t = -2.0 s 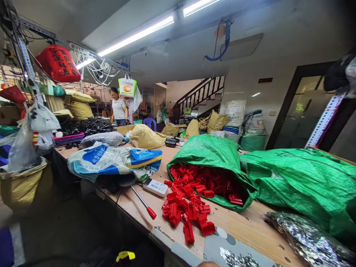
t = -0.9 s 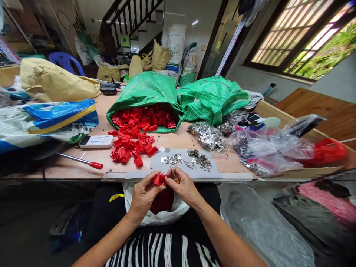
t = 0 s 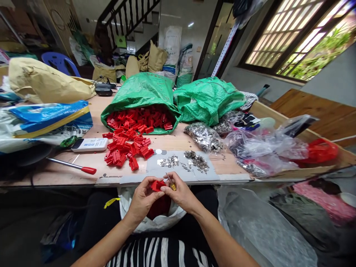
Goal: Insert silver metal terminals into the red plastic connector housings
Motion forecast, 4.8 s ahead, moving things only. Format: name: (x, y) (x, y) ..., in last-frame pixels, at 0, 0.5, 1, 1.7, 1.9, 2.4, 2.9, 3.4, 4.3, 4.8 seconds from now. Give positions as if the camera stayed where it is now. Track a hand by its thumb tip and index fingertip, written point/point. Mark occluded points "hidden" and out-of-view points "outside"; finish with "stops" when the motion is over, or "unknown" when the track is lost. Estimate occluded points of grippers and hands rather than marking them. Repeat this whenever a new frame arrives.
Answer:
red plastic connector housing: (159, 185) (155, 174) (155, 175) (155, 175) (155, 175) (155, 175) (153, 178) (151, 181) (155, 177) (156, 176)
small yellow-handled pick tool: (171, 184) (165, 179) (164, 180) (164, 178) (164, 179) (163, 179) (164, 176) (164, 183) hidden hidden
left hand: (163, 191)/(160, 181) (158, 180)/(160, 171) (158, 181)/(159, 172) (158, 180)/(159, 173) (158, 180)/(159, 173) (158, 180)/(159, 173) (158, 182)/(159, 174) (155, 185)/(155, 176) (157, 182)/(161, 172) (162, 183)/(162, 172)
right hand: (162, 185)/(165, 180) (167, 181)/(163, 180) (166, 181)/(162, 181) (165, 179)/(164, 180) (165, 181)/(163, 181) (165, 181)/(163, 182) (167, 178)/(164, 178) (167, 187)/(162, 183) (164, 182)/(160, 182) (163, 178)/(159, 180)

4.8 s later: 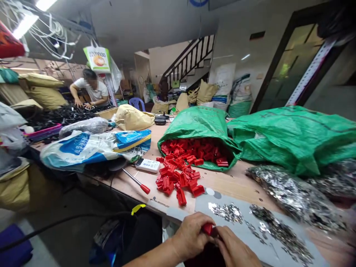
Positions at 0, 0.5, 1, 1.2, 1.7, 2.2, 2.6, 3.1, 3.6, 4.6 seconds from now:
red plastic connector housing: (209, 229) (206, 236) (207, 239) (212, 244) (212, 253) hidden hidden hidden hidden hidden
red plastic connector housing: (181, 197) (181, 197) (181, 197) (181, 197) (181, 197) (181, 197) (182, 203) (198, 215) (208, 236) (217, 254)
small yellow-handled pick tool: hidden hidden hidden hidden hidden (267, 246) (255, 236) (262, 239) (249, 244) (237, 258)
left hand: (217, 243)/(217, 227) (201, 221)/(206, 228) (202, 227)/(209, 231) (206, 233)/(213, 236) (209, 242)/(212, 245) (197, 236)/(192, 221) (186, 206)/(184, 194) (197, 212)/(193, 201) (204, 229)/(212, 230) (212, 244)/(222, 252)
right hand: (218, 236)/(212, 236) (218, 247)/(208, 222) (218, 250)/(208, 231) (223, 245)/(216, 242) (216, 263)/(215, 253) (268, 252)/(263, 245) (260, 241)/(257, 240) (257, 236)/(255, 237) (240, 241)/(242, 244) (237, 260)/(230, 256)

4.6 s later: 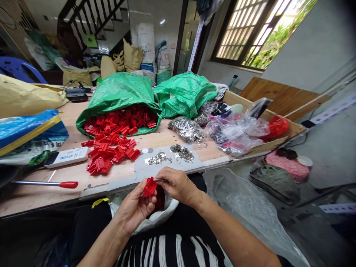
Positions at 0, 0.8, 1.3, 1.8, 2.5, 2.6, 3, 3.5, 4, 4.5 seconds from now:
red plastic connector housing: (150, 187) (152, 189) (156, 196) (156, 190) (152, 192) (149, 187) (145, 183) stops
small yellow-handled pick tool: (159, 180) (168, 177) (168, 183) (169, 184) (166, 184) (170, 174) hidden hidden hidden hidden
left hand: (146, 183)/(152, 183) (148, 182)/(153, 182) (156, 183)/(160, 187) (158, 196)/(157, 184) (155, 196)/(153, 186) (152, 191)/(150, 182) (148, 185)/(145, 173) (146, 184)/(143, 176) stops
right hand: (158, 181)/(155, 182) (158, 180)/(161, 181) (159, 192)/(164, 187) (159, 188)/(161, 183) (159, 190)/(158, 184) (159, 177)/(160, 175) (161, 161)/(159, 159) (161, 160)/(160, 160) (160, 160)/(159, 160) (162, 163)/(160, 163)

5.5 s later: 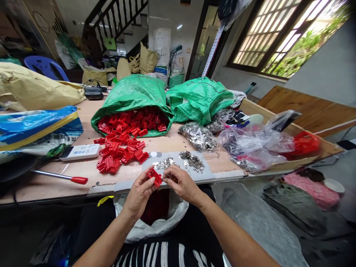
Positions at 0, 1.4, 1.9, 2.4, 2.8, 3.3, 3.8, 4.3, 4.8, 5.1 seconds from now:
red plastic connector housing: (155, 177) (157, 181) (158, 179) (154, 177) (154, 175) (155, 176) (155, 176) (158, 184) (161, 191) (161, 193)
left hand: (155, 177)/(155, 166) (159, 181)/(158, 169) (161, 183)/(160, 170) (157, 181)/(159, 171) (157, 181)/(159, 171) (157, 181)/(159, 172) (158, 181)/(159, 173) (158, 180)/(156, 183) (157, 184)/(161, 184) (157, 185)/(161, 184)
right hand: (164, 179)/(164, 180) (164, 187)/(162, 188) (164, 188)/(162, 187) (168, 183)/(164, 180) (166, 182)/(161, 181) (166, 181)/(162, 182) (163, 181)/(161, 181) (170, 192)/(164, 179) (168, 194)/(161, 188) (167, 192)/(161, 189)

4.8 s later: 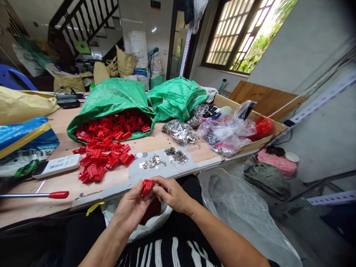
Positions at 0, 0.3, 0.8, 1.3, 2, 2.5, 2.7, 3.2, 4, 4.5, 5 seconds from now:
red plastic connector housing: (128, 159) (128, 159) (128, 159) (128, 159) (138, 188) (138, 189) (139, 189) (142, 186) (144, 190) (148, 191) (150, 198)
small yellow-handled pick tool: hidden hidden hidden hidden hidden hidden hidden (170, 167) (157, 185) (163, 183) (163, 187)
left hand: (143, 182)/(147, 180) (144, 183)/(147, 180) (145, 187)/(143, 193) (142, 200)/(142, 196) (141, 193)/(138, 183) (141, 191)/(138, 186) (140, 190)/(138, 184) (144, 188)/(140, 183) (145, 193)/(145, 182) (148, 196)/(149, 185) (152, 200)/(152, 189)
right hand: (153, 188)/(147, 184) (153, 186)/(147, 185) (153, 181)/(148, 185) (137, 163)/(132, 160) (145, 189)/(142, 189) (167, 166)/(167, 165) (168, 164)/(167, 165) (166, 168)/(165, 168) (154, 186)/(149, 189) (153, 188)/(158, 185) (155, 195)/(157, 188)

